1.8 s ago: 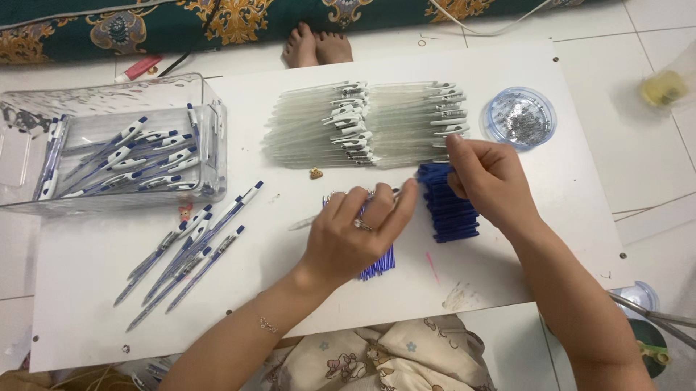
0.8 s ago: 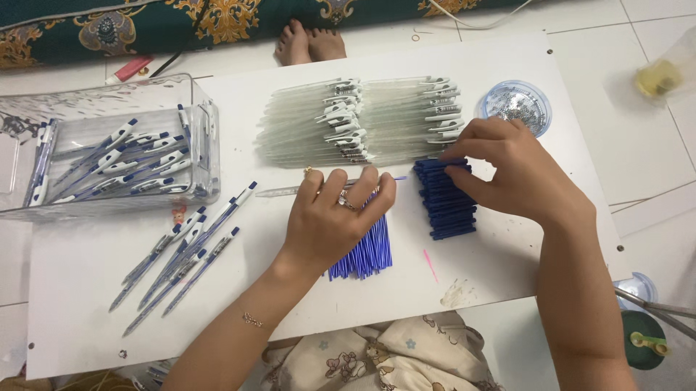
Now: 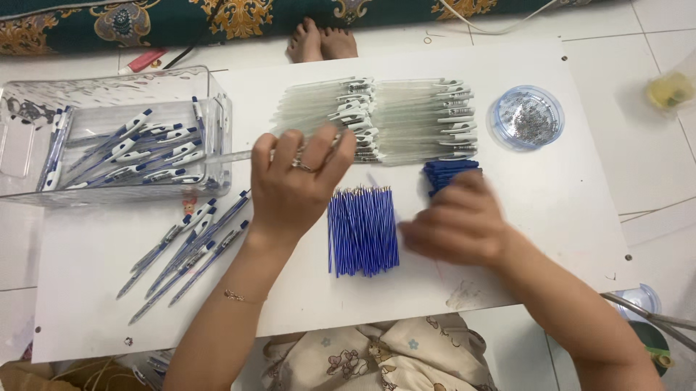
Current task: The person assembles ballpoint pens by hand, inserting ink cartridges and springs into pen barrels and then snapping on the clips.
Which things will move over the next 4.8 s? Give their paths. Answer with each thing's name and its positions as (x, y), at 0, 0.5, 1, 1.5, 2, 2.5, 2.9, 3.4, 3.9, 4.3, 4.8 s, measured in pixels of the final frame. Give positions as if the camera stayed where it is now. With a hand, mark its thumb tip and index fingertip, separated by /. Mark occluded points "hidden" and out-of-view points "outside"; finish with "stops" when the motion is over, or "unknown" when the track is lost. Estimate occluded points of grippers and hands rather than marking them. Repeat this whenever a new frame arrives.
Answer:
clear pen with white clip: (277, 149) (305, 166) (323, 162) (359, 181) (416, 78) (415, 83) (421, 78) stops
clear pen with white clip: (209, 264) (209, 264) (209, 264) (209, 264) (209, 264) (213, 264) (304, 191) (352, 167) (354, 185) (354, 179) (337, 177)
dark blue pen plunger: (244, 225) (244, 225) (244, 225) (244, 225) (244, 225) (247, 229) (355, 169) (410, 151) (421, 156) (421, 157) (474, 170)
left hand: (338, 142)/(349, 136) (374, 169)/(373, 173) (378, 176)/(382, 171) (386, 177)/(390, 185) (242, 245)/(236, 231) (231, 248)/(234, 238) (330, 174)/(337, 173) (391, 147)/(403, 137) (398, 171)/(407, 159) (387, 169)/(399, 161) (354, 170)/(372, 167)
right hand: (400, 229)/(404, 235) (397, 219)/(387, 225) (466, 130)/(455, 123) (403, 182)/(398, 171) (460, 73)/(453, 73) (463, 75)/(447, 80) (466, 72)/(448, 65) (412, 144)/(412, 152) (441, 141)/(437, 147) (434, 152)/(430, 152) (468, 176)/(462, 173)

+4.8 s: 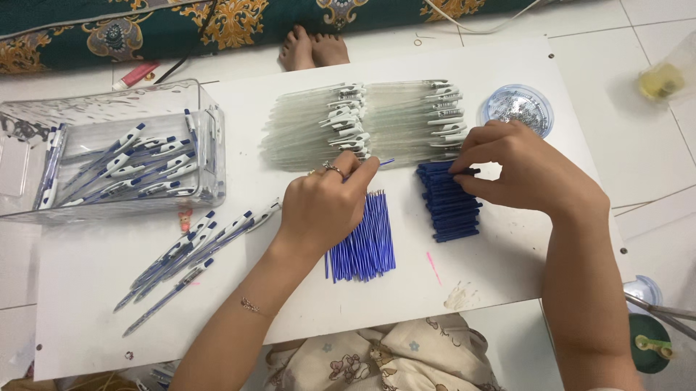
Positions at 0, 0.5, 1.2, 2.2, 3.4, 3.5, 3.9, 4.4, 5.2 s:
clear pen with white clip: (326, 185) (337, 194) (283, 159) (335, 184) (356, 161) (375, 125) (309, 94) (305, 95) (306, 89)
clear pen with white clip: (236, 235) (236, 235) (236, 235) (236, 235) (236, 235) (236, 235) (236, 235) (219, 254) (352, 177)
dark blue pen plunger: (275, 205) (275, 205) (275, 205) (275, 205) (275, 205) (275, 205) (275, 205) (275, 221) (423, 148)
blue ink cartridge: (386, 162) (409, 180) (370, 242) hidden hidden hidden hidden hidden hidden
left hand: (345, 176)/(363, 173) (381, 181)/(394, 179) (315, 146)/(341, 136) (381, 190)/(379, 196) (363, 177)/(369, 170) (310, 201)/(304, 177) (227, 268)/(223, 248) (238, 259)/(237, 250) (372, 158)/(381, 149)
right hand: (458, 177)/(452, 175) (413, 191)/(410, 179) (364, 261)/(369, 262) (397, 174)/(377, 184) (411, 154)/(401, 157) (411, 120)/(412, 116) (343, 91)/(336, 87) (336, 89)/(331, 88) (429, 142)/(423, 147)

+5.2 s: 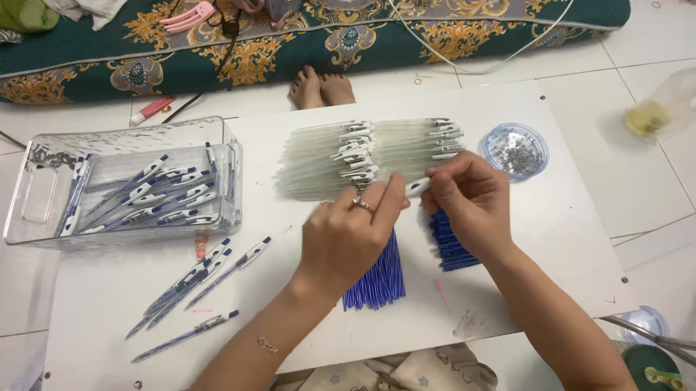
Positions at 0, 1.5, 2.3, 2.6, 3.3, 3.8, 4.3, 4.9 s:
clear pen with white clip: (372, 205) (337, 205) (317, 189) (338, 204) (313, 189) (315, 192) (337, 200) (345, 201)
dark blue pen plunger: (432, 179) (469, 202) hidden hidden hidden hidden hidden hidden
blue ink cartridge: hidden hidden (402, 154) (417, 182) (344, 271) (344, 270) hidden hidden
left hand: (386, 188)/(395, 180) (341, 201)/(375, 185) (326, 183)/(361, 171) (356, 195)/(390, 192) (340, 181)/(369, 167) (349, 183)/(374, 170) (384, 216)/(381, 210) (380, 202)/(386, 198)
right hand: (437, 174)/(431, 178) (475, 211)/(470, 205) (419, 218)/(440, 175) (434, 182)/(435, 153) (350, 289)/(349, 287) (352, 289)/(344, 288) (391, 210)/(370, 220) (514, 147)/(509, 151)

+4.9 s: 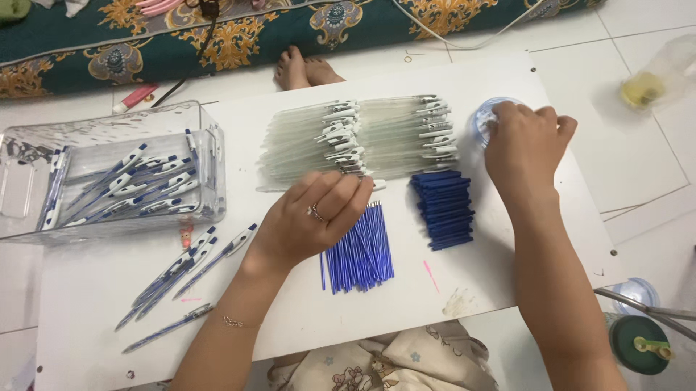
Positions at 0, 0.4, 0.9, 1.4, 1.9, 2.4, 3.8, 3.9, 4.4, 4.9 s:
clear pen with white clip: (322, 187) (334, 192) (401, 103) (397, 102) (399, 100) hidden hidden hidden hidden hidden
clear pen with white clip: (215, 261) (215, 261) (215, 261) (220, 269) (323, 205) (333, 218) (343, 229) stops
dark blue pen plunger: (253, 227) (253, 227) (253, 227) (255, 234) (378, 179) hidden (385, 201) (400, 196) (458, 178) (460, 186)
left hand: (363, 187)/(368, 183) (364, 188)/(366, 190) (242, 289)/(232, 275) (231, 281)/(220, 260) (323, 204)/(349, 189) (371, 211)/(368, 202) (369, 219)/(384, 194) (367, 217)/(385, 204) (361, 213)/(381, 197) (367, 217)/(380, 213)
right hand: (504, 126)/(499, 130) (379, 188)/(369, 177) (441, 99)/(433, 98) (443, 97)/(429, 98) (387, 181)/(382, 178) (379, 187)/(378, 194) (390, 196)/(386, 197) (392, 195)/(383, 207) (453, 181)/(445, 180) (457, 192)/(451, 193)

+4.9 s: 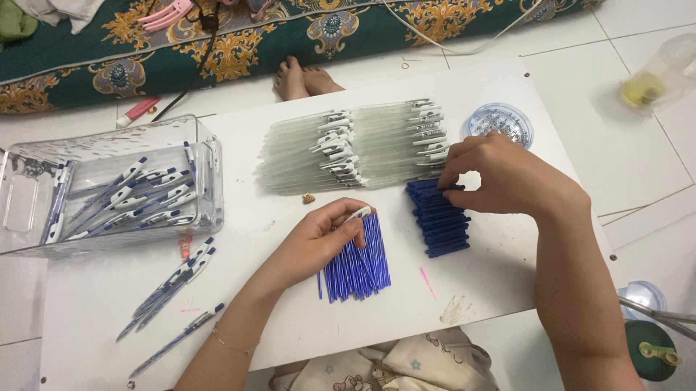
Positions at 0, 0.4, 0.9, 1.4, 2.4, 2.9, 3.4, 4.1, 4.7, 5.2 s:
clear pen with white clip: (329, 231) (326, 225) (310, 207) (280, 193) (268, 193) (283, 200) (308, 200) (379, 139) (387, 110) (383, 111)
clear pen with white clip: (177, 340) (177, 340) (177, 340) (177, 340) (177, 340) (177, 340) (177, 340) (177, 340) (169, 347) (265, 248)
dark blue pen plunger: (220, 307) (220, 307) (220, 307) (220, 307) (220, 307) (220, 307) (220, 307) (220, 307) (209, 306) (324, 206)
left hand: (360, 221)/(374, 216) (361, 219)/(365, 201) (356, 209)/(365, 209) (310, 184)/(334, 177) (316, 186)/(339, 182) (337, 197)/(346, 193) (323, 197)/(358, 190) (331, 204)/(342, 192) (196, 325)/(190, 308) (298, 217)/(307, 206)
right hand: (450, 194)/(445, 195) (423, 203)/(417, 194) (374, 216)/(360, 213) (433, 154)/(428, 155) (350, 246)/(353, 240) (399, 166)/(399, 169) (427, 146)/(417, 116) (421, 132)/(415, 128) (424, 114)/(414, 115) (402, 144)/(388, 146)

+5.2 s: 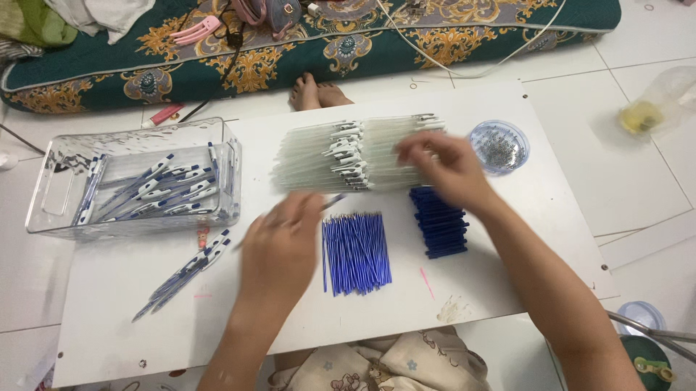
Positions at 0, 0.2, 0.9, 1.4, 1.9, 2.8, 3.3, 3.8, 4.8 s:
clear pen with white clip: (289, 223) (342, 184) (338, 215) (337, 220) (337, 222) (325, 201) (325, 201) (320, 197) (304, 190)
dark blue pen plunger: (337, 199) (394, 167) (374, 205) (373, 204) (396, 205) (437, 207) hidden hidden hidden
blue ink cartridge: hidden hidden hidden hidden hidden hidden hidden (386, 191) (355, 253)
left hand: (313, 211)/(321, 201) (370, 176)/(380, 169) (368, 205)/(374, 202) (373, 211)/(380, 207) (375, 217)/(375, 209) (352, 198)/(352, 194) (361, 201)/(365, 201) (365, 195)/(375, 194) (339, 177)/(357, 172)
right hand: (409, 150)/(396, 151) (400, 172)/(395, 181) (379, 204)/(377, 211) (385, 201)/(379, 202) (379, 206)/(384, 206) (448, 207)/(453, 212) (402, 210)/(401, 199) (393, 196)/(392, 193) (360, 291)/(363, 292)

